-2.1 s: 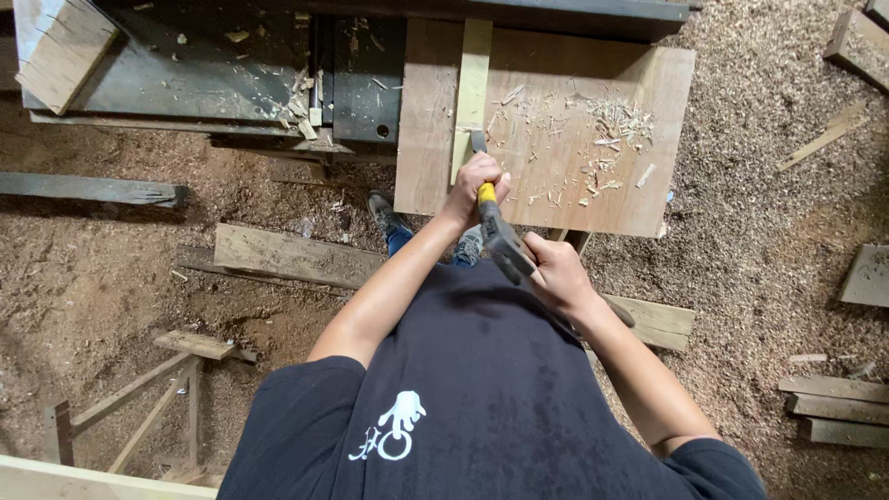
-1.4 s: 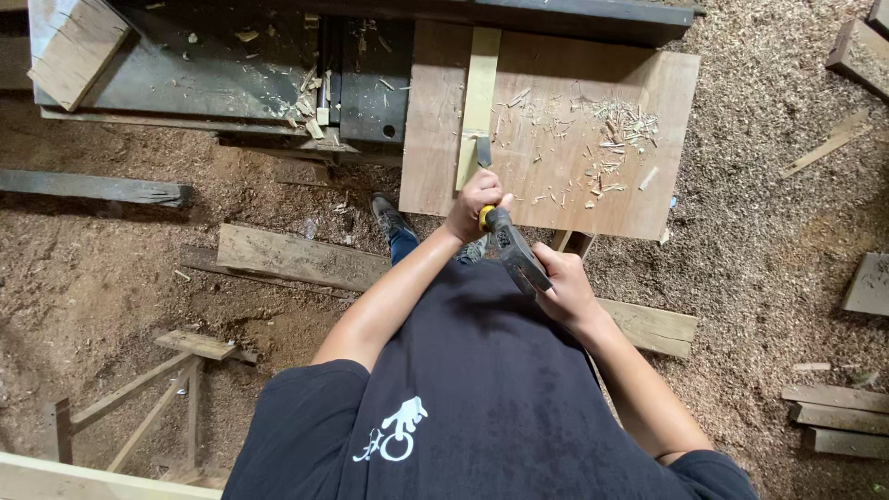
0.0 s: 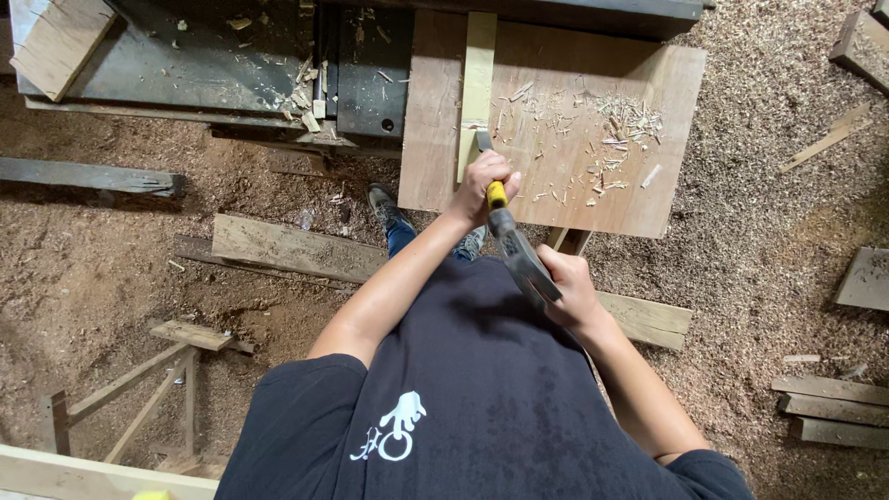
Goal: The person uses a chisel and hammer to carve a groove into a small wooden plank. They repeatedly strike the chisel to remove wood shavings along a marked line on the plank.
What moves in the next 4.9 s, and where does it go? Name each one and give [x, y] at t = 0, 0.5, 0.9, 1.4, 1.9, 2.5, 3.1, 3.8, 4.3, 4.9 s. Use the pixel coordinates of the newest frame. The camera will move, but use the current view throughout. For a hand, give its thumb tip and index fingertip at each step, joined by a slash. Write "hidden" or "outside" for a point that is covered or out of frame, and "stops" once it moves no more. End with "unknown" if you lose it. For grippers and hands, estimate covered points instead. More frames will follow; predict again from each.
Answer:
yellow-handled chisel: [490, 169] [489, 168] [486, 168] [477, 176] [476, 172] [479, 172] [478, 173] [475, 172] [476, 169] [480, 186]
claw hammer: [526, 261] [514, 258] [511, 248] [519, 250] [513, 255] [505, 259] [506, 250] [514, 257] [501, 258] [559, 235]
left hand: [519, 177]/[500, 186] [518, 176]/[502, 185] [512, 176]/[498, 186] [505, 194]/[488, 201] [505, 183]/[488, 193] [510, 179]/[493, 188] [502, 188]/[486, 198] [503, 186]/[489, 193] [504, 182]/[488, 191] [504, 217]/[492, 220]
right hand: [522, 271]/[538, 273] [513, 267]/[527, 267] [509, 257]/[521, 257] [517, 256]/[530, 263] [511, 262]/[526, 268] [505, 270]/[524, 270] [507, 258]/[520, 261] [513, 266]/[527, 273] [504, 265]/[522, 269] [554, 255]/[550, 259]

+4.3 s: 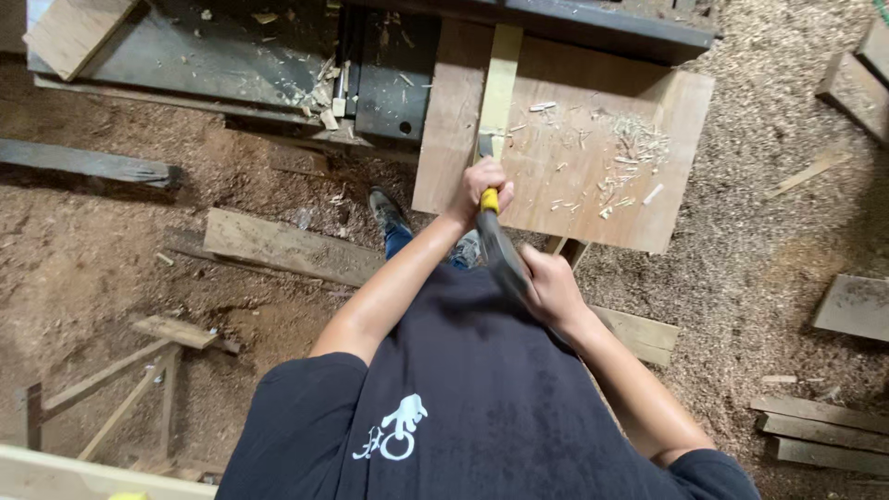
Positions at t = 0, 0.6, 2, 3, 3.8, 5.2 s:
yellow-handled chisel: [488, 172] [489, 189] [566, 196] [566, 196] [521, 176] [519, 149]
claw hammer: [507, 261] [563, 241] [614, 193] [597, 205] [570, 213] [541, 225]
small pale wooden plank: [497, 104] [497, 104] [525, 148] [503, 124] [523, 110] [523, 110]
left hand: [511, 187]/[495, 195] [508, 221]/[497, 223] [468, 148]/[478, 123] [502, 177]/[477, 137] [546, 212]/[530, 197] [544, 167]/[524, 174]
right hand: [511, 268]/[527, 273] [558, 260]/[554, 265] [597, 211]/[614, 211] [582, 218]/[598, 219] [550, 221]/[565, 229] [534, 240]/[539, 236]

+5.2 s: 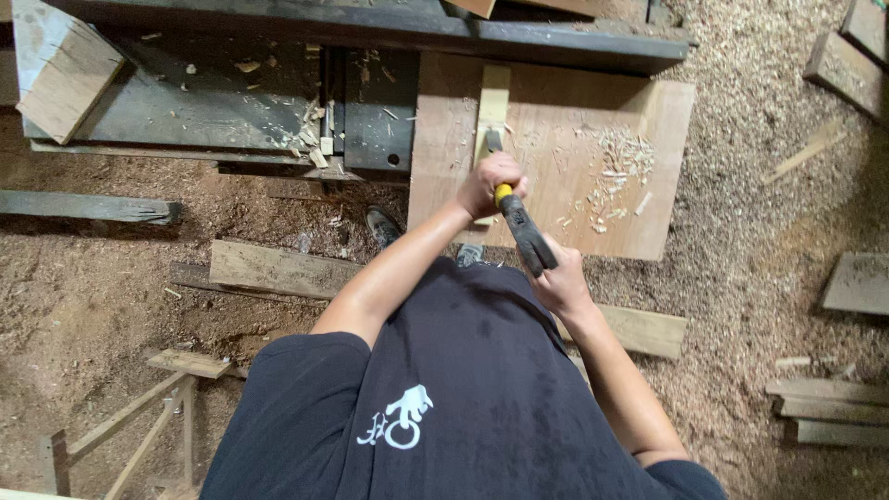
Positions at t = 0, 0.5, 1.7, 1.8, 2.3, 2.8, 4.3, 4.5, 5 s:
claw hammer: [529, 239] [537, 261] [558, 258] [557, 253] [532, 249] [548, 246] [549, 257] [549, 259] [547, 268]
left hand: [527, 182]/[508, 190] [521, 179]/[501, 186] [530, 188]/[516, 188] [529, 188]/[513, 190] [530, 183]/[512, 187] [525, 215]/[527, 211] [519, 218]/[517, 212] [518, 201]/[509, 198] [531, 190]/[513, 190]
right hand: [524, 254]/[529, 251] [529, 264]/[527, 258] [543, 258]/[546, 245] [540, 256]/[544, 247] [534, 268]/[533, 261] [540, 259]/[543, 253] [544, 268]/[550, 267] [545, 268]/[548, 265] [535, 270]/[531, 249]

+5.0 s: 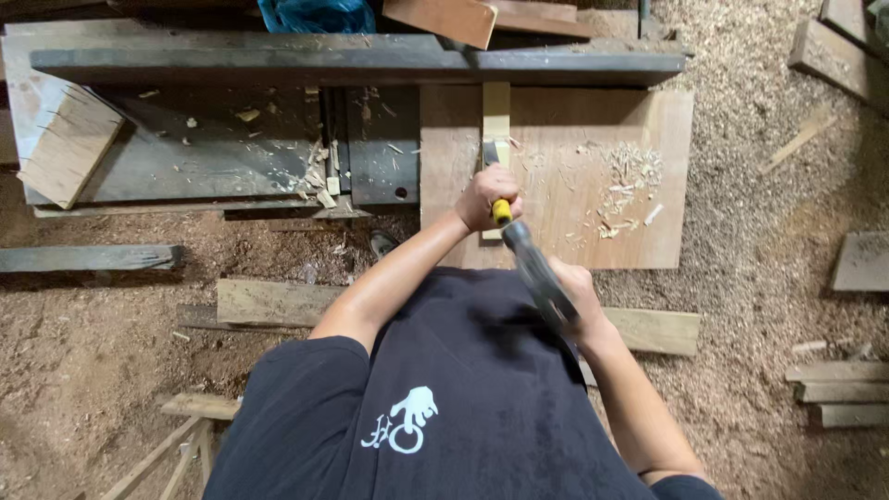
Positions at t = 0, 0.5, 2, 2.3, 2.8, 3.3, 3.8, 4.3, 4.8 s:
yellow-handled chisel: [496, 182] [492, 195] [506, 187] [511, 190] [511, 184] [505, 201] [509, 186] [514, 184] [514, 199]
claw hammer: [540, 278] [539, 269] [549, 268] [550, 270] [545, 287] [558, 276] [558, 284] [538, 267] [561, 277]
left hand: [518, 202]/[501, 203] [510, 231]/[506, 227] [520, 233]/[520, 225] [531, 225]/[522, 220] [536, 205]/[520, 203] [523, 241]/[520, 234] [536, 203]/[519, 209] [540, 205]/[523, 210] [544, 228]/[527, 228]
right hand: [528, 280]/[523, 260] [536, 282]/[542, 278] [545, 284]/[547, 279] [545, 284]/[547, 280] [540, 289]/[535, 271] [547, 282]/[547, 265] [543, 290]/[544, 280] stops

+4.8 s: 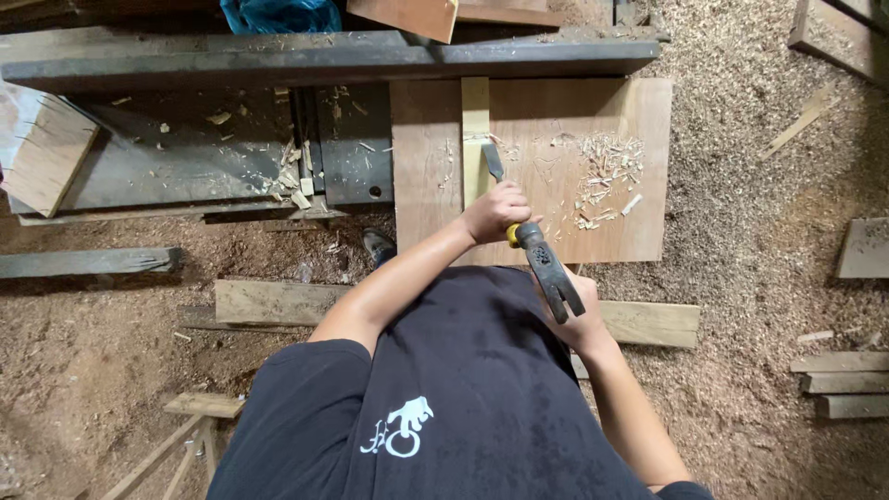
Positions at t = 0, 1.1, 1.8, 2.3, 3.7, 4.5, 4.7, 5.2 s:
yellow-handled chisel: [503, 194] [498, 179] [487, 191] [491, 186] [487, 192] [487, 192] [485, 187] [484, 185]
claw hammer: [550, 274] [543, 270] [540, 267] [542, 283] [542, 281] [545, 296] [521, 269] [516, 277]
left hand: [534, 223]/[517, 223] [527, 180]/[505, 192] [521, 199]/[497, 209] [522, 188]/[499, 198] [518, 197]/[496, 207] [516, 192]/[496, 202] stops
right hand: [534, 281]/[536, 272] [532, 279]/[528, 270] [531, 277]/[532, 268] [534, 294]/[531, 275] [528, 287]/[528, 281] [535, 302]/[532, 290] [524, 288]/[522, 277] [519, 290]/[517, 274]

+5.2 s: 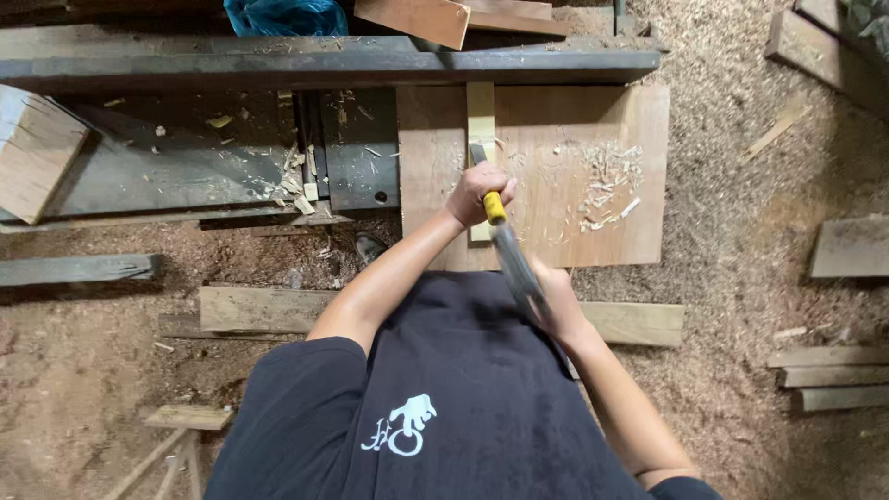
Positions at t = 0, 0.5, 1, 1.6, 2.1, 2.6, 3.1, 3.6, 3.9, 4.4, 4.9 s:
yellow-handled chisel: [486, 183] [490, 191] [491, 194] [488, 185] [494, 200] [498, 187] [498, 195] [502, 190] [503, 186] [501, 196] [517, 212]
claw hammer: [520, 274] [527, 276] [544, 277] [524, 273] [555, 277] [554, 288] [552, 272] [554, 276] [545, 255] [555, 265] [544, 230]
left hand: [516, 187]/[498, 196] [516, 209]/[499, 214] [519, 202]/[497, 210] [518, 188]/[499, 197] [522, 202]/[500, 212] [526, 187]/[507, 197] [526, 212]/[508, 218] [531, 193]/[510, 202] [532, 184]/[513, 198] [533, 208]/[510, 212] [534, 231]/[543, 224]
right hand: [523, 286]/[520, 271] [525, 286]/[533, 283] [542, 284]/[543, 281] [520, 281]/[519, 269] [538, 280]/[541, 277] [536, 290]/[536, 274] [545, 284]/[543, 272] [543, 284]/[542, 274] [534, 271]/[533, 264] [540, 272]/[544, 273] [519, 253]/[546, 227]

